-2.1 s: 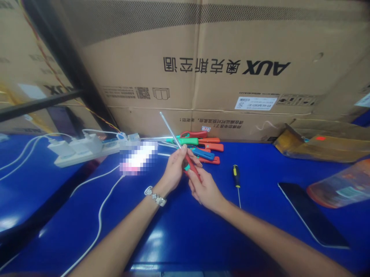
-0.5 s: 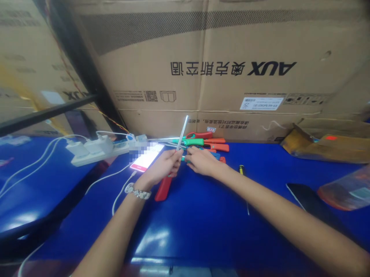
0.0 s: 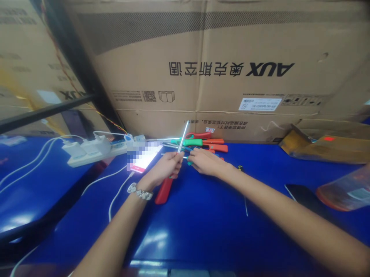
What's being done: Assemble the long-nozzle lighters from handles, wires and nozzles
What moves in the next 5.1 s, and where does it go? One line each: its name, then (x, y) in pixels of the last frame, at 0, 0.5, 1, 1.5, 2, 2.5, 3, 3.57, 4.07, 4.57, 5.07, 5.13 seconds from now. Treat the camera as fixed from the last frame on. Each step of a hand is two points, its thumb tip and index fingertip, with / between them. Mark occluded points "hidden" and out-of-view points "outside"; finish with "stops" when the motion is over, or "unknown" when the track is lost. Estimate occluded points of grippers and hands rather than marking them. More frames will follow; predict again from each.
red long-nozzle lighter: (173, 168) (185, 161) (174, 164) (178, 164) (180, 168) (183, 166) (183, 166) (182, 167) (182, 169) (181, 169) (183, 167) (183, 166)
small green nozzle collar: hidden hidden (190, 174) (216, 145) (217, 147) (216, 149) (216, 150) (216, 151) (218, 152) (219, 154) hidden hidden
left hand: (189, 152)/(178, 162) (194, 160)/(186, 168) (182, 163)/(178, 170) (186, 164)/(180, 170) (188, 167)/(183, 173) (190, 165)/(187, 168) stops
right hand: (193, 163)/(191, 165) (212, 142)/(212, 145) (187, 178)/(190, 177) (220, 140)/(217, 148) (217, 143)/(212, 144) (216, 144)/(210, 144) (217, 144)/(212, 148) (217, 143)/(218, 157) (216, 147)/(219, 159) (219, 142)/(225, 158) (211, 147)/(217, 158) (210, 148)/(214, 157)

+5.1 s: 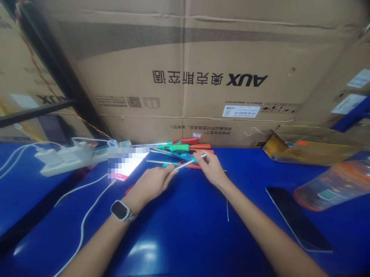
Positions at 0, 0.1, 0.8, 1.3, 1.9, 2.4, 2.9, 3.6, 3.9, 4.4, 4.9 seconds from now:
red long-nozzle lighter: (168, 173) (168, 172) (175, 170) (180, 169) (186, 172) (185, 167) (176, 180) (178, 181) stops
black and yellow screwdriver: (226, 189) (226, 189) (226, 189) (226, 189) (226, 189) (226, 189) (226, 189) (225, 188) (220, 175) (183, 149) (188, 154)
small green nozzle collar: hidden hidden hidden (182, 166) (188, 157) (178, 163) (173, 170) (166, 181) hidden hidden hidden
left hand: (175, 172)/(171, 176) (175, 172)/(171, 176) (176, 178)/(178, 168) (181, 175)/(181, 167) (184, 164)/(185, 173) (160, 159)/(158, 168) (179, 177)/(171, 187) (205, 182)/(198, 187) (190, 169)/(187, 175) (185, 174)/(187, 175) (179, 168)/(181, 168)
right hand: (193, 153)/(200, 164) (192, 154)/(197, 163) (170, 173)/(177, 174) (177, 164)/(181, 166) (182, 161)/(183, 168) (178, 173)/(182, 172) (176, 186)/(177, 183) (224, 189)/(225, 182) (215, 174)/(221, 166) (182, 151)/(192, 149) (181, 156)/(183, 154)

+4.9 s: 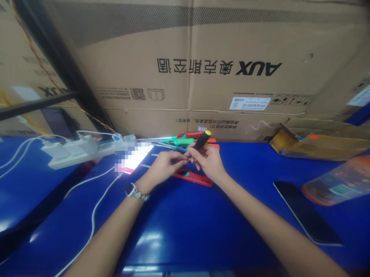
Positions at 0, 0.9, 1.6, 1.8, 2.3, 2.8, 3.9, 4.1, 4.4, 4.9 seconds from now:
red long-nozzle lighter: (185, 175) (185, 175) (185, 175) (185, 175) (184, 177) (175, 179) (168, 179) stops
black and yellow screwdriver: (197, 147) (206, 149) (209, 149) (209, 148) (209, 149) (208, 151) (204, 153) (199, 152) (196, 151) (196, 152)
left hand: (186, 162)/(188, 162) (184, 166)/(184, 161) (186, 163)/(187, 164) (187, 164)/(187, 166) (193, 185)/(188, 173) (182, 183)/(178, 177) (192, 177)/(187, 172) (192, 176)/(188, 172) (191, 177)/(188, 172) (196, 165)/(192, 164)
right hand: (189, 148)/(190, 147) (198, 147)/(197, 148) (201, 148)/(200, 148) (202, 148)/(200, 149) (202, 147)/(202, 150) (201, 148)/(201, 151) (195, 152)/(196, 155) (190, 153)/(192, 155) (187, 153)/(188, 152) (185, 154)/(189, 152)

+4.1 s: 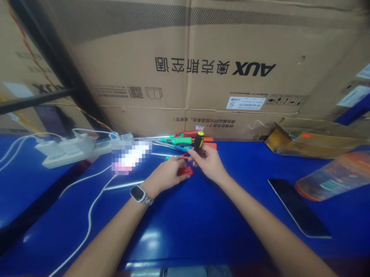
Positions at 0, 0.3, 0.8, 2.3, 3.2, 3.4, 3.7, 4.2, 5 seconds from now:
red long-nozzle lighter: (165, 178) (165, 177) (165, 178) (173, 175) (163, 181) stops
small green nozzle collar: hidden hidden (149, 181) (158, 175) hidden hidden hidden (147, 185) hidden
left hand: (189, 174)/(185, 171) (188, 175)/(185, 170) (193, 163)/(190, 162) (196, 163)/(195, 164) (191, 175)/(185, 176) (190, 175)/(184, 175) (190, 174)/(182, 175) (189, 163)/(190, 166) (189, 174)/(185, 176)
right hand: (188, 151)/(189, 153) (184, 151)/(186, 151) (183, 152)/(186, 150) (187, 157)/(192, 150) (183, 151)/(183, 150) (186, 154)/(185, 150) (180, 153)/(190, 152) stops

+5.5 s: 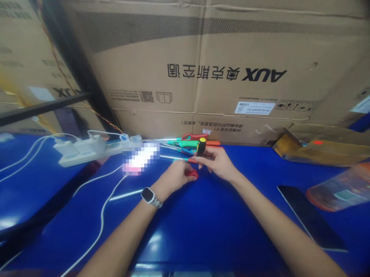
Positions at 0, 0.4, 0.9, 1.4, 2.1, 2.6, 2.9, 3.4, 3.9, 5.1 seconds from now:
red long-nozzle lighter: (169, 183) (170, 183) (170, 184) (169, 184) (170, 185) (171, 184) (188, 181) (195, 147) (194, 145) (189, 143)
black and yellow screwdriver: (199, 155) (202, 152) (203, 154) (199, 155) (199, 156) (224, 184) (226, 188) stops
left hand: (196, 178)/(194, 178) (196, 178)/(194, 178) (196, 178)/(193, 179) (196, 178)/(194, 178) (197, 178)/(193, 179) (184, 185)/(184, 178) (201, 184)/(204, 179) (206, 152)/(207, 147) (192, 150)/(195, 147) (180, 166)/(183, 165)
right hand: (194, 160)/(194, 158) (193, 154)/(198, 148) (191, 155)/(198, 153) (192, 161)/(195, 158) (189, 161)/(197, 158) (218, 180)/(229, 185) (223, 183)/(227, 180) (211, 154)/(207, 147) (209, 153)/(208, 144) (207, 156)/(206, 153)

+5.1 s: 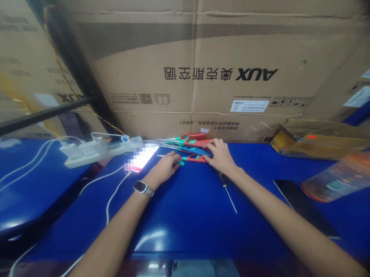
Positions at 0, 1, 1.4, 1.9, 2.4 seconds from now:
left hand: (179, 164)/(182, 163) (185, 167)/(185, 167) (187, 168)/(185, 168) stops

